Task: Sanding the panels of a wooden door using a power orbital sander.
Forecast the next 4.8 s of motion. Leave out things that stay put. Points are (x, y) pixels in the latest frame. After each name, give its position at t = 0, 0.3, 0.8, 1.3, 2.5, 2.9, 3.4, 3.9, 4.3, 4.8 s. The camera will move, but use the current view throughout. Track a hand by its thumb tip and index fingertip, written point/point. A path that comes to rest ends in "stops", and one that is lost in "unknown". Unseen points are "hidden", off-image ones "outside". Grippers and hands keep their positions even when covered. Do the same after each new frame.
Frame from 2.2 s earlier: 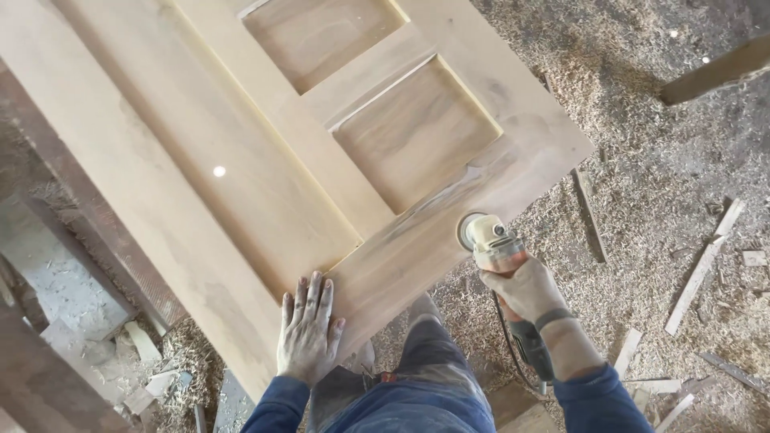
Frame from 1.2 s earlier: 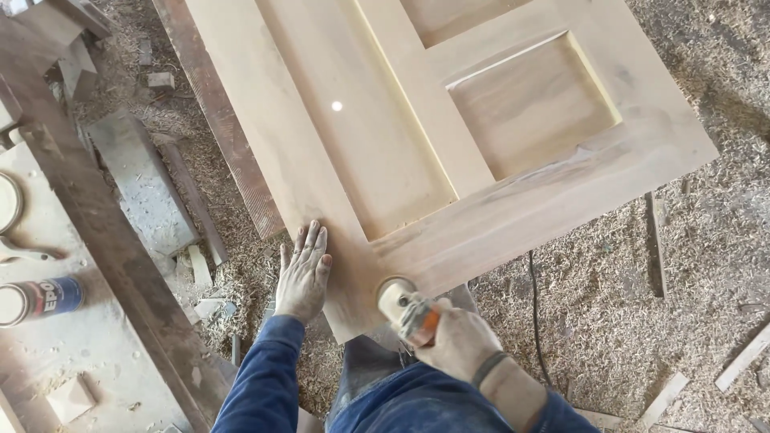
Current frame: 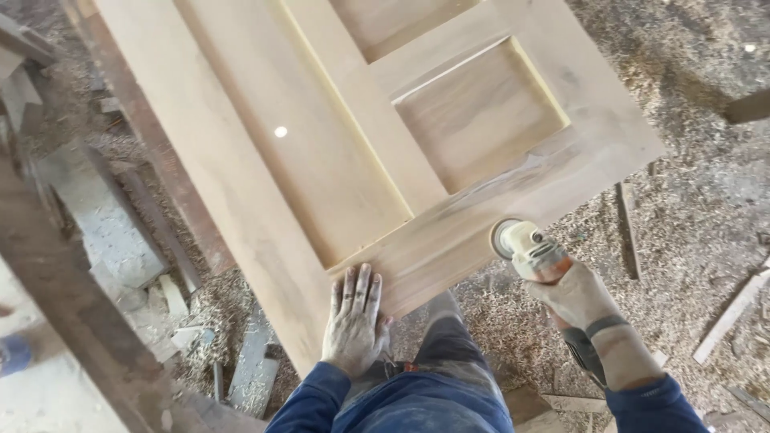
orange and cream corded power sander: (545, 267) (612, 228) (590, 236) (444, 314) (594, 205) (605, 208) (502, 260) (351, 318) (455, 251) (562, 199)
left hand: (389, 315)/(374, 274) (393, 308)/(379, 266) (393, 304)/(379, 264) (339, 302)/(315, 267) (396, 276)/(378, 235) (396, 275)/(379, 234) (369, 284)/(353, 246) (287, 320)/(262, 290) (358, 296)/(333, 261) (456, 256)/(442, 213)
right hand: (527, 288)/(540, 275) (586, 239)/(603, 240) (564, 250)/(577, 247) (440, 339)/(451, 301) (569, 219)/(585, 218) (578, 212)/(593, 215) (483, 280)/(494, 262) (363, 342)/(377, 310) (446, 281)/(453, 253) (547, 224)/(552, 201)

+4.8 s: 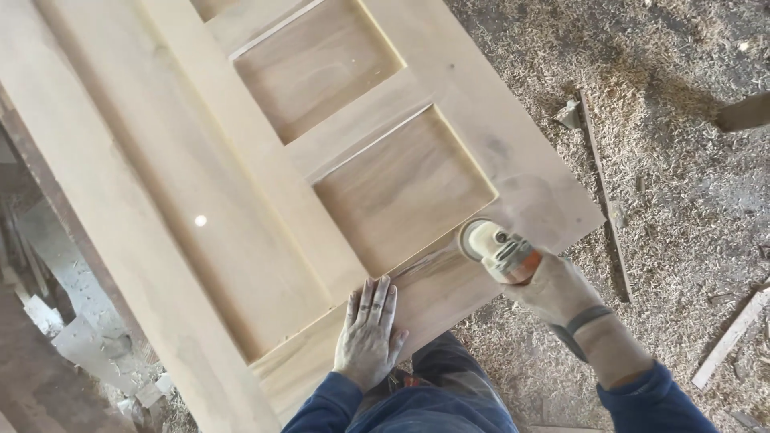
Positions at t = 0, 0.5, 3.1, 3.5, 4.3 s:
orange and cream corded power sander: (517, 265) (578, 258) hidden (475, 60) (299, 179)
left hand: (405, 331)/(389, 285) (412, 313)/(396, 272) (405, 262)/(366, 277) (454, 270)/(431, 311) (402, 288)/(389, 336)
right hand: (501, 294)/(509, 264) (553, 278)/(570, 271) unknown

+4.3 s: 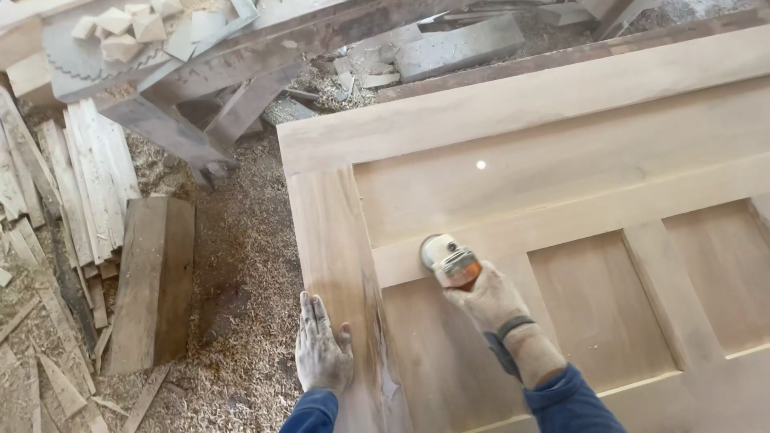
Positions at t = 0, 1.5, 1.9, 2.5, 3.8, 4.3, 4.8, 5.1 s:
orange and cream corded power sander: (461, 273) (408, 271) (495, 258) (580, 233) (453, 254) (487, 230) (607, 200) (645, 186)
left hand: (344, 321)/(311, 295) (349, 310)/(319, 284) (364, 289)/(338, 259) (366, 245)/(347, 214) (375, 245)/(350, 216) (376, 248)/(350, 219) (465, 222)/(442, 194) (464, 217)/(444, 192)
right hand: (446, 292)/(466, 271) (396, 290)/(424, 275) (477, 273)/(493, 263) (562, 243)/(579, 235) (447, 272)/(467, 257) (478, 250)/(492, 248) (594, 213)/(604, 207) (633, 199)/(643, 197)

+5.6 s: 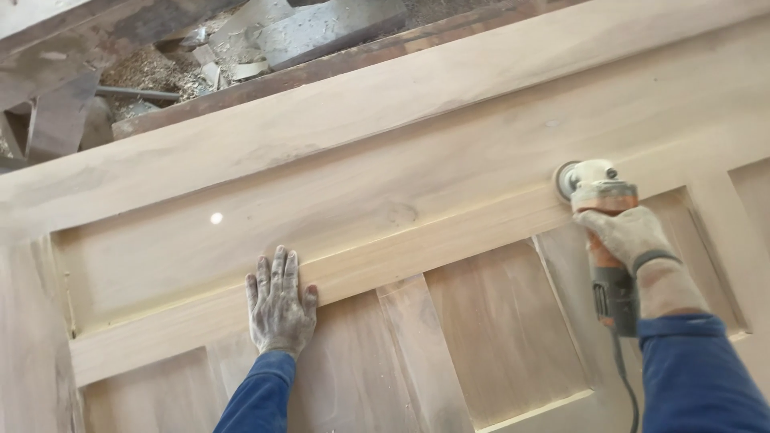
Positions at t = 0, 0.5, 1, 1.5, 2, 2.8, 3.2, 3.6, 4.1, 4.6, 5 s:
orange and cream corded power sander: (605, 214) (468, 262) (415, 308) (549, 268) (659, 230) (568, 240) (493, 288) (682, 230) outside outside outside
left hand: (312, 283)/(290, 253) (317, 288)/(288, 254) (318, 298)/(287, 258) (363, 269)/(330, 233) (378, 268)/(344, 239) (377, 268)/(347, 244) (380, 271)/(352, 247) (424, 266)/(390, 239) (583, 228)/(555, 198) (583, 228)/(551, 203) (589, 232)/(555, 209)
right hand: (580, 218)/(600, 226) (448, 283)/(467, 267) (407, 335)/(427, 312) (531, 293)/(545, 270) (636, 244)/(650, 238) (550, 261)/(569, 256) (501, 311)/(515, 288) (671, 251)/(672, 241) outside/(769, 186) outside outside

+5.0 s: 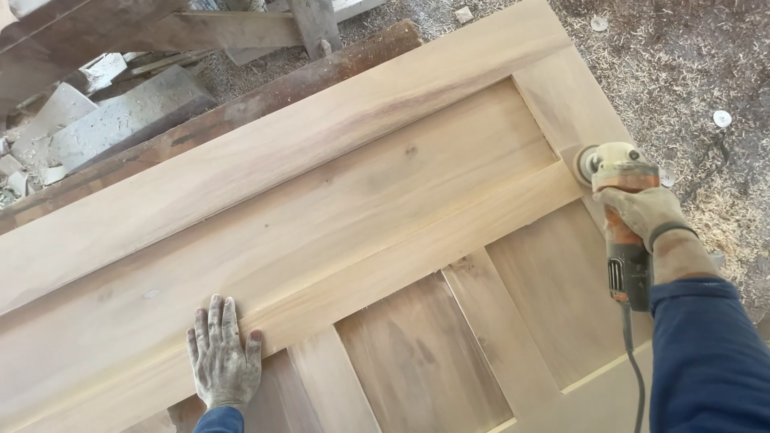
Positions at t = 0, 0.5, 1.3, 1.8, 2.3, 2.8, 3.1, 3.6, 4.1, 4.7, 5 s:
orange and cream corded power sander: (626, 195) (562, 243) (376, 291) (229, 312) (144, 359) (371, 329) (443, 295) (526, 243) (604, 211) (496, 248) (448, 266)
left hand: (257, 329)/(226, 300) (259, 324)/(228, 294) (160, 343)/(138, 308) (72, 334)/(43, 305) (60, 336)/(35, 305) (179, 298)/(146, 268) (287, 287)/(257, 255) (299, 282)/(270, 254) (302, 286)/(271, 260) (303, 289)/(272, 261) (284, 294)/(260, 260)
right hand: (598, 197)/(622, 201) (540, 254)/(563, 250) (357, 310)/(382, 297) (213, 338)/(242, 317) (134, 390)/(171, 359) (346, 353)/(378, 329) (427, 322)/(447, 299) (513, 265)/(528, 248) (584, 229)/(596, 222) (476, 265)/(497, 253) (428, 286)/(447, 271)

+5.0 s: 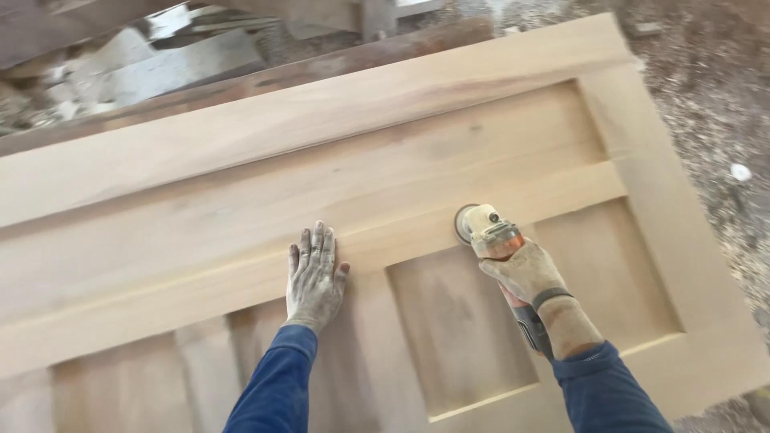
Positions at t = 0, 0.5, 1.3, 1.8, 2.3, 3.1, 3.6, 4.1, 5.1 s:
orange and cream corded power sander: (500, 247) (418, 261) (218, 276) (303, 272) (392, 253) (276, 254) (307, 354) outside outside
left hand: (343, 263)/(324, 230) (149, 290)/(122, 264) (117, 291)/(92, 262) (187, 255)/(158, 230) (247, 246)/(222, 214) (125, 277)/(98, 250) (69, 427)/(23, 406) outside outside
right hand: (482, 264)/(498, 253) (399, 280)/(420, 268) (205, 301)/(241, 280) (291, 294)/(319, 272) (373, 273)/(402, 256) (261, 278)/(290, 259) unknown

